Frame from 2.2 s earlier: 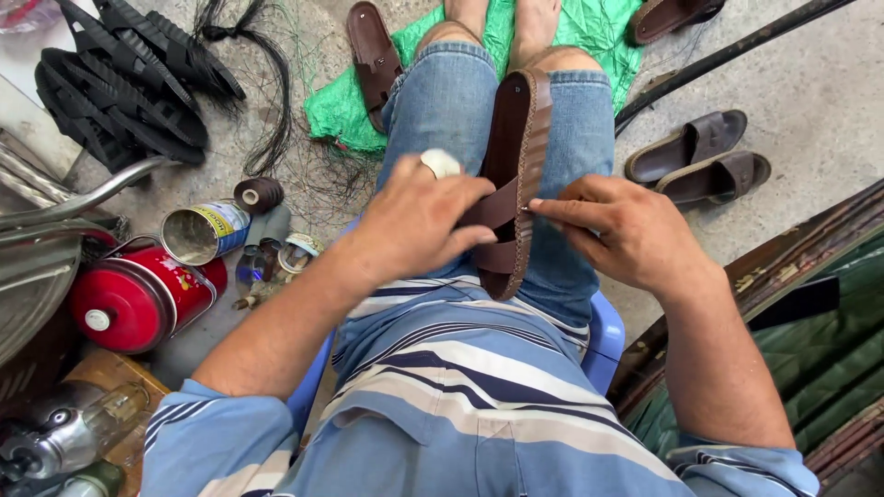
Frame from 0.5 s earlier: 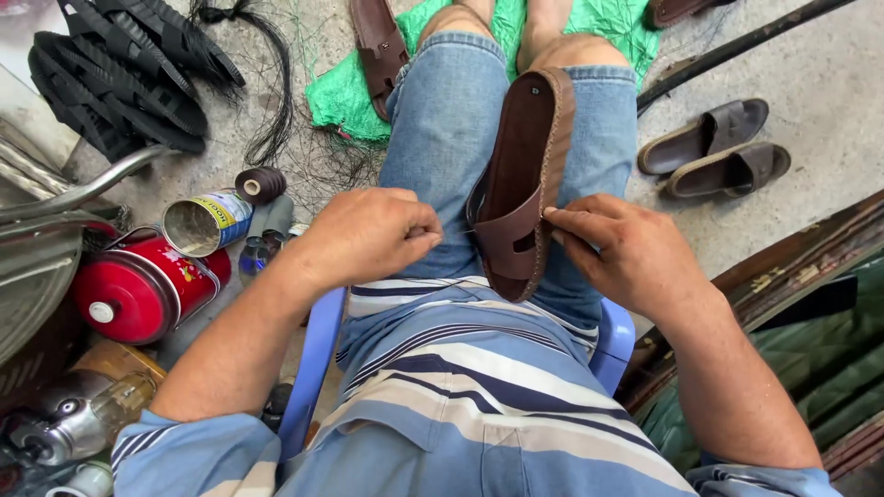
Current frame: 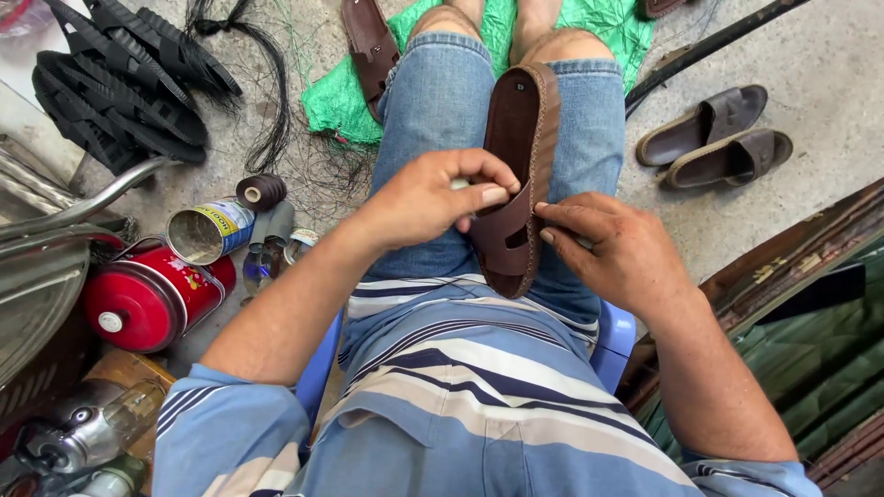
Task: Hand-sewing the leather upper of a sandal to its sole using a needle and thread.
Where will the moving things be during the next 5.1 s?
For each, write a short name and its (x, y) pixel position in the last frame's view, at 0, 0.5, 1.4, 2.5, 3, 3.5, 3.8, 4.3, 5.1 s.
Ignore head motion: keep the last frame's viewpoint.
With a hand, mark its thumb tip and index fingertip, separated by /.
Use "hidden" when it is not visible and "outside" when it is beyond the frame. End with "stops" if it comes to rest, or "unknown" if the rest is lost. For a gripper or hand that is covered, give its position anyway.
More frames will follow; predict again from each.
brass-handled sewing awl: (547, 218) (545, 221) (564, 222) (587, 213) (589, 218) (541, 217) (539, 213) (538, 218) (586, 229)
thin dark sewing thread: (503, 196) (516, 204) (539, 218) (548, 210) (544, 209) (511, 210) (491, 211) (459, 213) (519, 223)
left hand: (498, 192)/(508, 185) (490, 208)/(532, 200) (517, 247)/(515, 239) (423, 100)/(458, 122) (484, 188)/(504, 170) (489, 232)/(490, 180) (513, 237)/(502, 216) (435, 219)/(434, 211) (478, 205)/(524, 212)
right hand: (544, 233)/(536, 211) (555, 247)/(537, 215) (549, 228)/(556, 206) (549, 210)/(547, 201) (546, 218)/(545, 202) (563, 236)/(528, 209) (553, 239)/(531, 206) (542, 233)/(537, 223) (565, 268)/(536, 224)

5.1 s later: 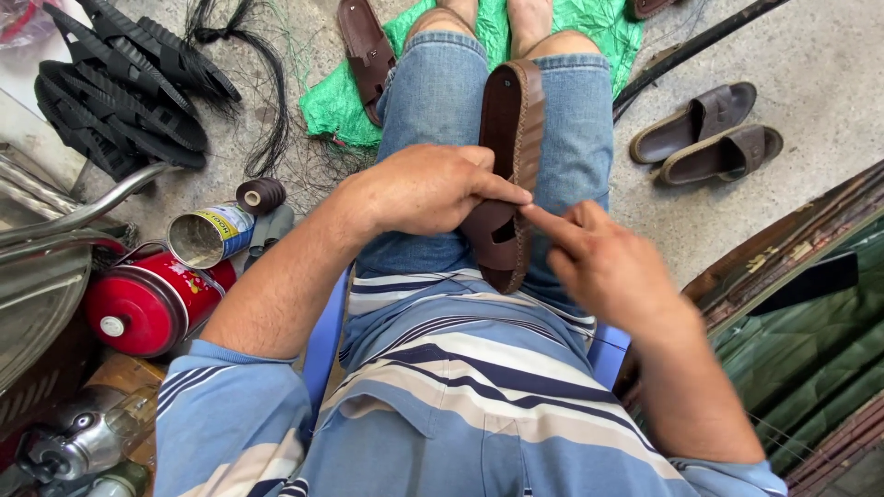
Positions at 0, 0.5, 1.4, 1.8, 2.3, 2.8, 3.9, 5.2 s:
brass-handled sewing awl: (577, 217) (608, 223) (645, 194) (576, 200) (582, 207) (559, 205) (545, 208) hidden
thin dark sewing thread: (513, 213) (552, 218) (585, 194) (473, 182) (534, 196) hidden (477, 191) (570, 202)
left hand: (471, 196)/(516, 203) (534, 214)/(531, 204) (472, 196)/(493, 175) (430, 89)/(455, 117) (481, 172)/(506, 163) (474, 192)/(476, 159) (518, 249)/(528, 214) (487, 190)/(542, 182)
right hand: (558, 258)/(529, 215) (566, 233)/(576, 162) (668, 173)/(659, 153) (538, 196)/(539, 189) (539, 200)/(539, 188) (585, 225)/(548, 197) (552, 215)/(538, 204) (579, 231)/(547, 197)

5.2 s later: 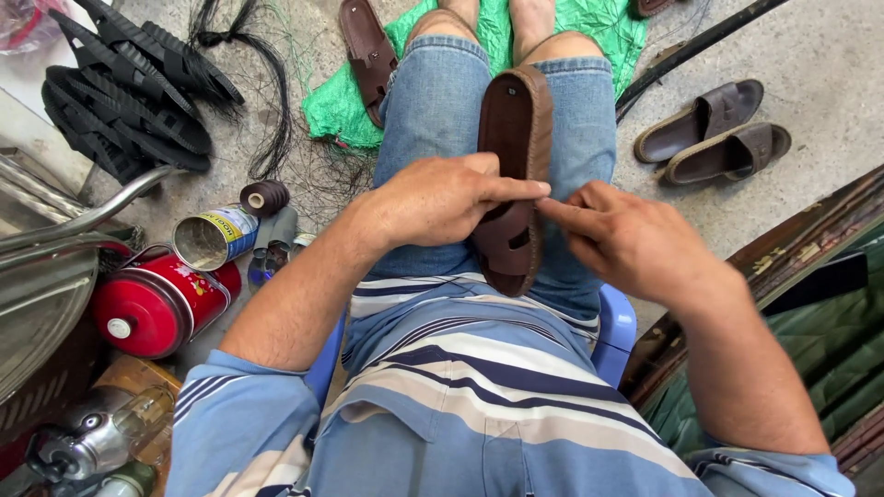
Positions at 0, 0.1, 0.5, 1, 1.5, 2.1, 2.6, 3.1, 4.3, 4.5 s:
brass-handled sewing awl: hidden hidden (582, 212) (535, 224) (559, 213) (591, 198) (587, 207) (618, 203) (537, 207) (525, 207)
thin dark sewing thread: (569, 205) (577, 205) (560, 210) (525, 221) (530, 210) (539, 194) (537, 197) (459, 198) (462, 204) (462, 205)
left hand: (485, 194)/(541, 186) (483, 191)/(542, 189) (549, 228)/(551, 191) (511, 238)/(515, 231) (477, 226)/(496, 215) (403, 124)/(426, 147) (464, 188)/(496, 178) (398, 165)/(423, 153) (497, 227)/(499, 211) (440, 211)/(446, 205)
right hand: (578, 235)/(546, 200) (613, 228)/(577, 185) (602, 235)/(580, 176) (539, 234)/(546, 218) (804, 211)/(821, 162) (549, 195)/(549, 185) (548, 198)/(542, 187) (588, 208)/(578, 171) (532, 227)/(525, 216) (534, 225)/(522, 209)

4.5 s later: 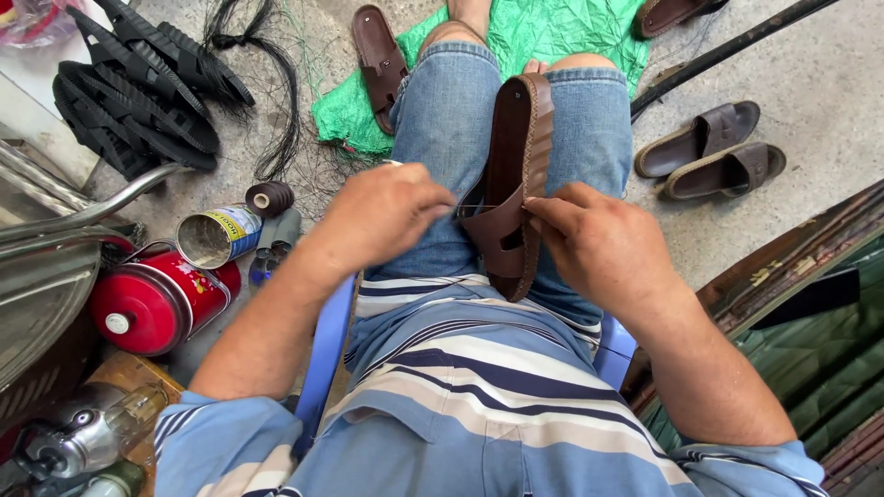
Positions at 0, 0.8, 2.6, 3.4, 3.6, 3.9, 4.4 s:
brass-handled sewing awl: (533, 211) hidden (590, 226) (589, 216) (596, 218) (595, 208) (543, 205)
thin dark sewing thread: (472, 207) hidden (520, 246) (493, 209) (485, 198) stops
left hand: (451, 212)/(456, 207) (485, 199)/(530, 194) (470, 198)/(482, 183) (496, 169)/(511, 153) (484, 159)/(491, 144) (356, 113)/(355, 106) (504, 220)/(496, 200)
right hand: (542, 228)/(531, 212) (544, 242)/(527, 210) (593, 218)/(589, 189) (546, 203)/(546, 194) (556, 216)/(553, 200) (617, 230)/(586, 198) (579, 216)/(535, 195)

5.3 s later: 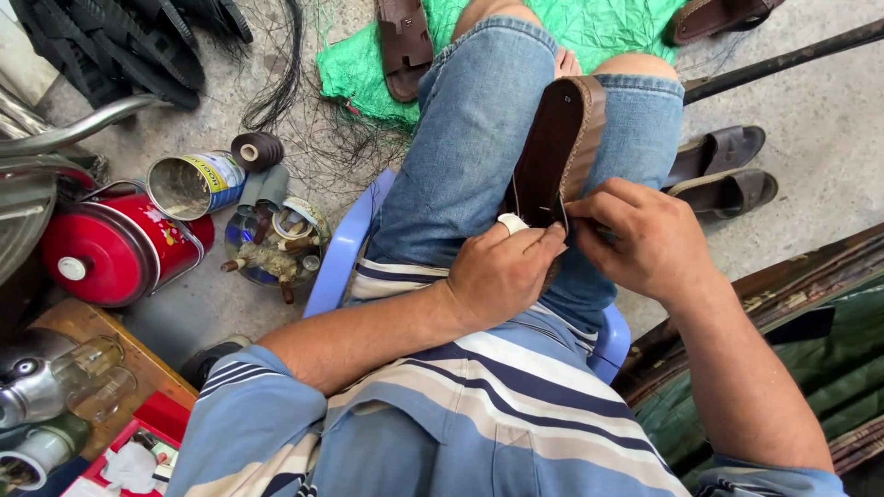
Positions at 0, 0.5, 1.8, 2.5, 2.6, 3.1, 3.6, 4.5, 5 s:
brown leather sandal: (555, 177) (554, 188) (573, 184) (568, 194) (565, 193) (556, 188) stops
brass-handled sewing awl: (577, 218) (580, 219) (629, 234) outside (882, 242) (629, 215) (635, 221) (576, 212) (574, 214)
thin dark sewing thread: (517, 196) (509, 212) hidden hidden hidden (607, 205) hidden hidden hidden
left hand: (552, 252)/(565, 226) (490, 214)/(494, 208) (585, 224)/(592, 213) (542, 230)/(556, 219) (531, 213)/(552, 196) (513, 159)/(530, 183) (515, 192)/(543, 173) (540, 224)/(532, 203) (550, 230)/(544, 214)
right hand: (579, 226)/(573, 214) (586, 232)/(578, 214) (604, 239)/(602, 198) (763, 209)/(767, 188) (698, 214)/(717, 190) (594, 206)/(595, 199) (600, 225)/(602, 197) (608, 230)/(569, 202) (577, 239)/(566, 207)

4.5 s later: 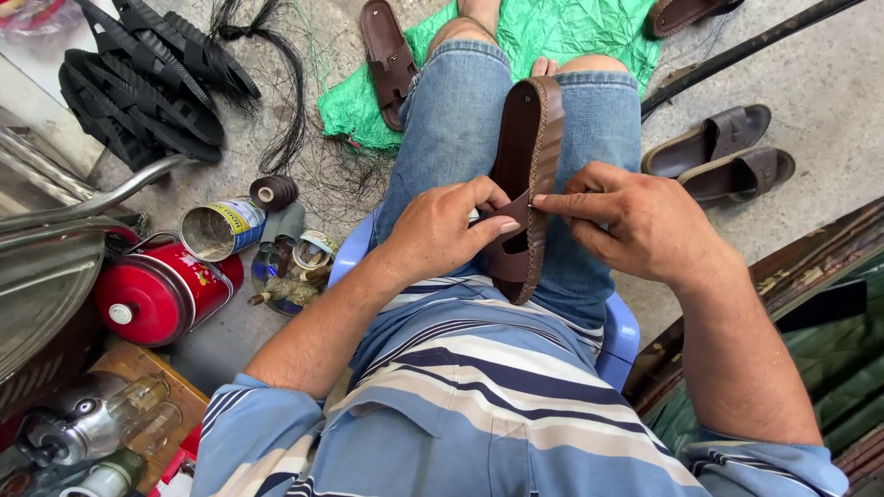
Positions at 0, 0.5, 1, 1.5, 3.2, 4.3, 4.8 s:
brass-handled sewing awl: (544, 208) (542, 211) (541, 213) (545, 212) hidden (594, 239) (552, 207)
left hand: (511, 224)/(503, 206) (524, 229)/(517, 215) (475, 222)/(482, 217) (503, 203)/(514, 171) (489, 222)/(516, 202) (460, 196)/(467, 203) (512, 229)/(517, 197)
right hand: (579, 222)/(536, 200) (552, 234)/(537, 205) (547, 227)/(540, 209) (542, 227)/(537, 208) (865, 215)/(866, 198) (564, 255)/(557, 215) (581, 219)/(542, 196)

